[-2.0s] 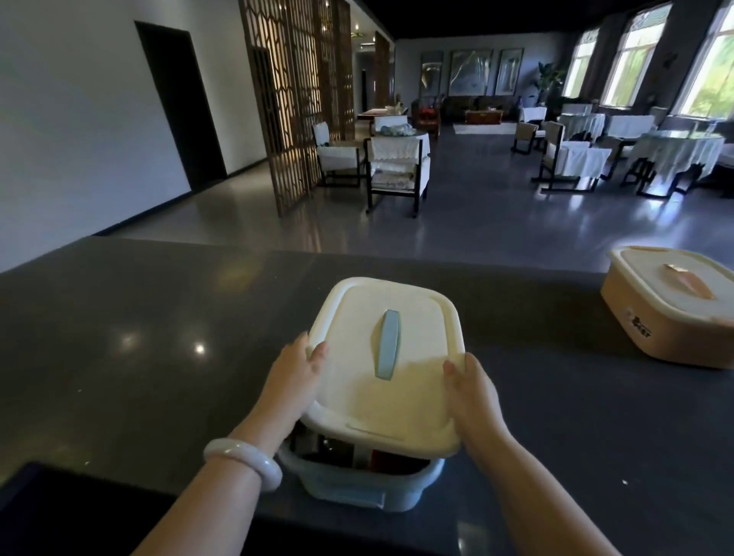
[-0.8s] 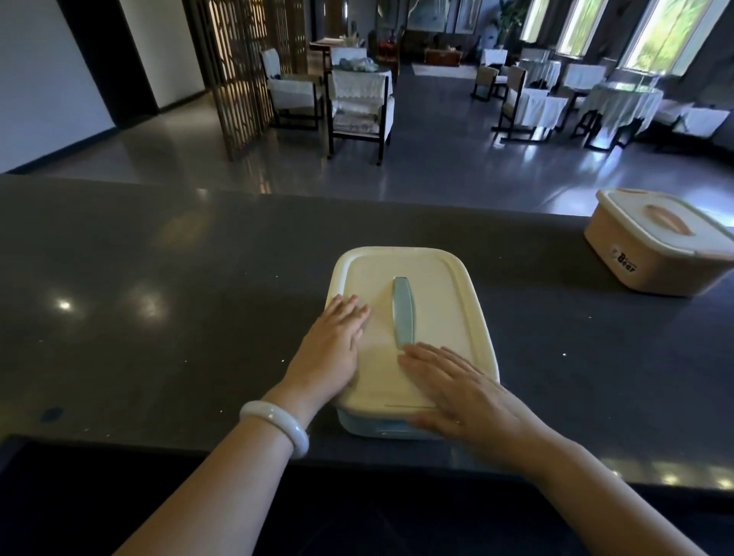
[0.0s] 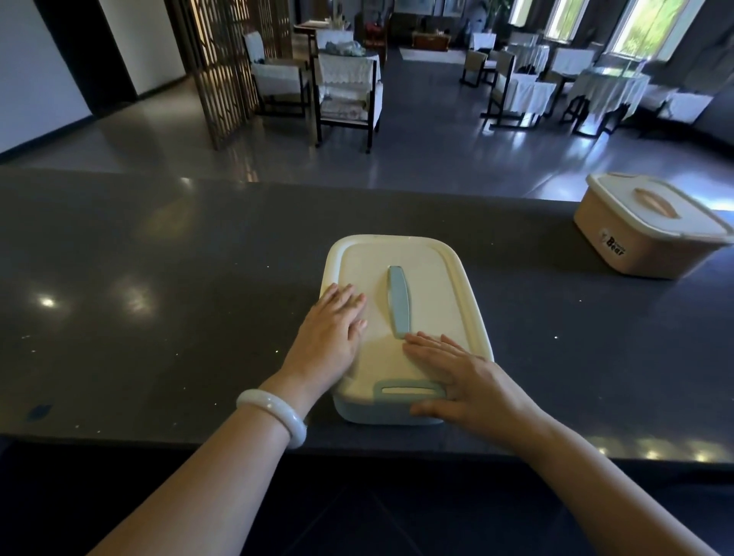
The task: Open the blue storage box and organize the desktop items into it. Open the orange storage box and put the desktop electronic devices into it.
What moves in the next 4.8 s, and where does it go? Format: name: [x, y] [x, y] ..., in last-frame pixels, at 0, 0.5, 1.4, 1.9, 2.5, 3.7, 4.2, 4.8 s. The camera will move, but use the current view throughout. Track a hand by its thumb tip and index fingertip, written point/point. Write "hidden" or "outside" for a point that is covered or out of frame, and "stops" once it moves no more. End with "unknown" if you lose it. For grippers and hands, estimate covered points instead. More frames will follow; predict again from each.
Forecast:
cream lid with blue handle: [401, 313] [401, 317] [398, 323] [399, 323] [441, 277] [453, 186] stops
blue storage box: [388, 410] [388, 410] [388, 410] [388, 410] [443, 340] [453, 229] stops
left hand: [363, 316]/[365, 289] [405, 269]/[391, 242] [406, 273]/[393, 245] [406, 273]/[396, 248] [395, 289]/[368, 262] [416, 188]/[402, 177] [420, 186]/[406, 179] [592, 209]/[580, 201]
right hand: [409, 408]/[401, 338] [412, 245]/[417, 227] [393, 243]/[392, 240] [399, 236]/[395, 238] [535, 283]/[534, 281] [510, 187]/[517, 186] [517, 184]/[524, 184] [642, 206]/[648, 199]

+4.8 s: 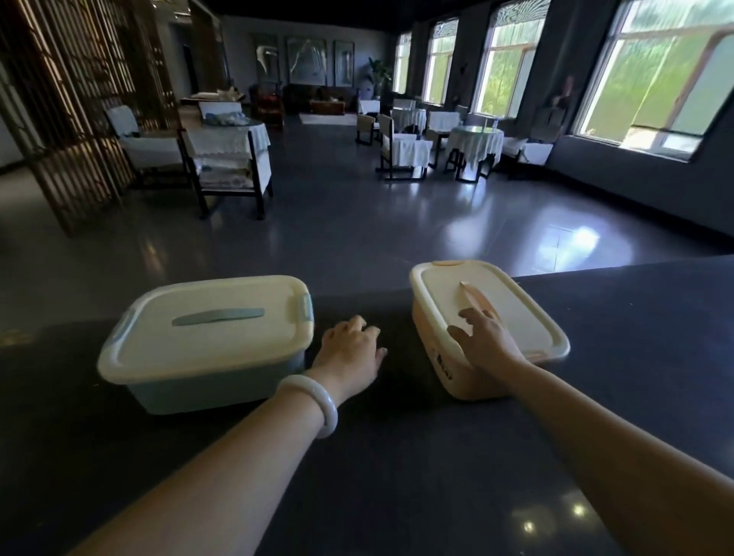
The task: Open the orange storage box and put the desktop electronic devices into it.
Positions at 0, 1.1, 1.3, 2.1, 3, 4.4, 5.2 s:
orange storage box: [464, 373] [487, 414] [486, 462] outside hidden hidden hidden
cream lid with orange handle: [484, 307] [474, 332] [476, 364] outside outside outside outside
left hand: [386, 346]/[378, 328] [433, 327]/[411, 322] [426, 358]/[400, 347] outside outside outside outside
right hand: [451, 326]/[460, 310] [515, 322]/[520, 316] [522, 357]/[529, 352] outside outside unknown

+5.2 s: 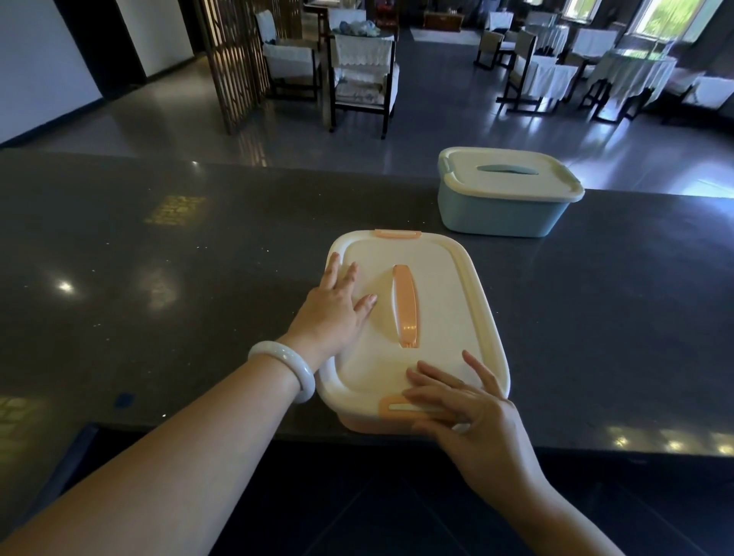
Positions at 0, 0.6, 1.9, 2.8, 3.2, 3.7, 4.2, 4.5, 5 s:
cream lid with orange handle: [407, 319] [407, 319] [407, 319] [407, 319] [407, 319] [409, 322] [487, 297] [645, 343] [595, 360]
left hand: [374, 295]/[356, 261] [375, 294]/[358, 261] [389, 276]/[368, 245] [390, 278]/[371, 246] [392, 275]/[372, 246] [348, 301]/[319, 287] [413, 260]/[398, 244] [564, 302]/[523, 276] [547, 345]/[508, 322]
right hand: [410, 425]/[404, 393] [414, 448]/[403, 406] [401, 233]/[408, 246] [404, 222]/[413, 233] [463, 269]/[476, 268] [468, 295]/[471, 289] [546, 279]/[544, 271] [715, 324]/[707, 316] [640, 347]/[646, 330]

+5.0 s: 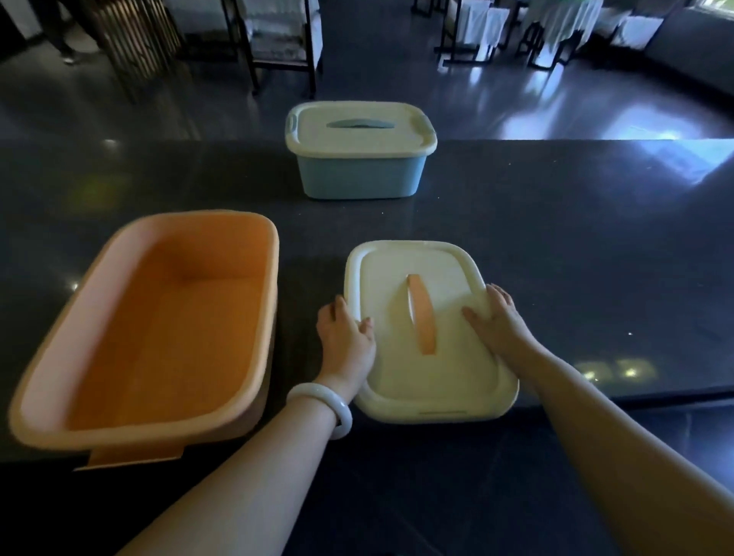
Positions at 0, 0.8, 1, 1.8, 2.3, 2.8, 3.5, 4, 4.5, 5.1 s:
orange storage box: [166, 332] [166, 332] [166, 332] [152, 335] [18, 339] [4, 332] stops
left hand: [367, 315]/[336, 295] [376, 322]/[353, 294] [381, 316]/[369, 308] [50, 304]/[62, 292] outside outside outside outside outside outside
right hand: [464, 306]/[478, 286] [438, 304]/[466, 273] [414, 293]/[433, 264] [224, 281]/[263, 250] [123, 306]/[165, 251] [39, 268]/[70, 224] outside outside outside outside

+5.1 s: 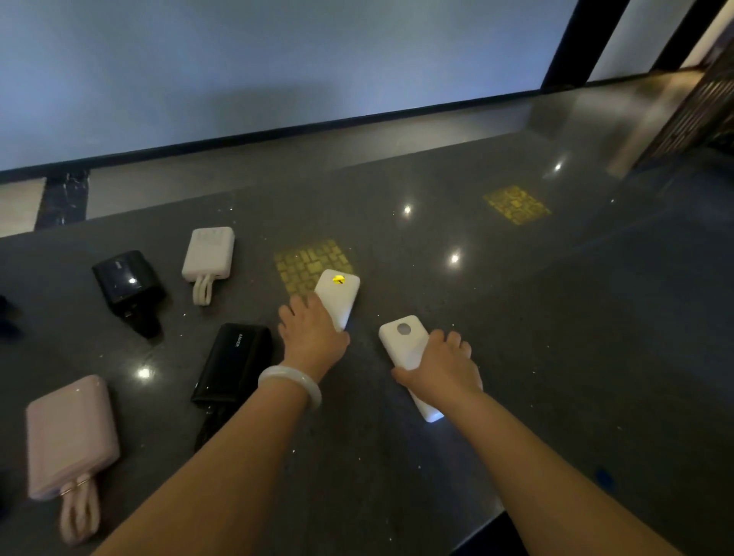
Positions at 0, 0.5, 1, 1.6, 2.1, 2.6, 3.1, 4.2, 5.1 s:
white power bank with round display: [415, 366] [631, 398] outside outside outside outside outside outside hidden
white power bank with round display: [333, 303] [465, 355] outside outside outside outside outside outside outside
left hand: [347, 335]/[309, 293] [485, 389]/[436, 353] outside outside outside outside outside outside outside
right hand: [391, 367]/[432, 334] [594, 401]/[643, 361] outside outside outside outside outside outside outside

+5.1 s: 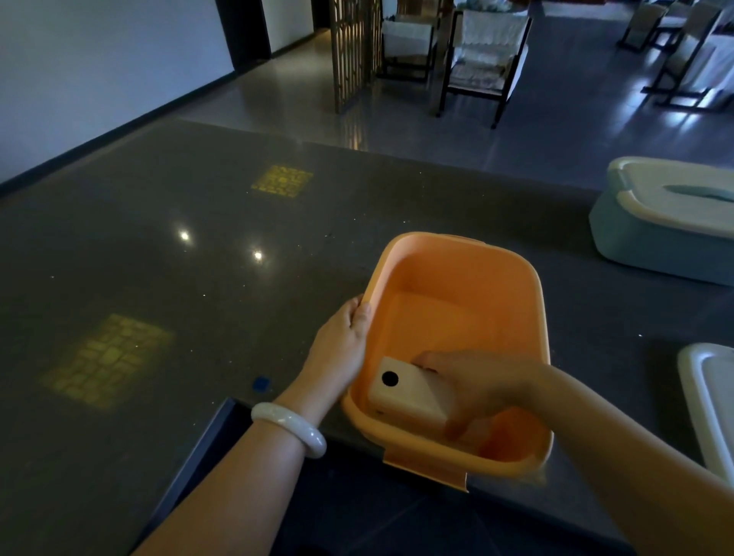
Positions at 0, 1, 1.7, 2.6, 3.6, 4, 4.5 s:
white power bank with round display: [422, 398] [420, 413] [422, 413] hidden hidden hidden hidden
left hand: [367, 296]/[356, 289] [367, 298]/[354, 291] [372, 299]/[366, 298] outside outside outside outside
right hand: [437, 433]/[405, 370] [440, 427]/[397, 375] [424, 396]/[397, 359] outside outside outside outside/[3, 335]

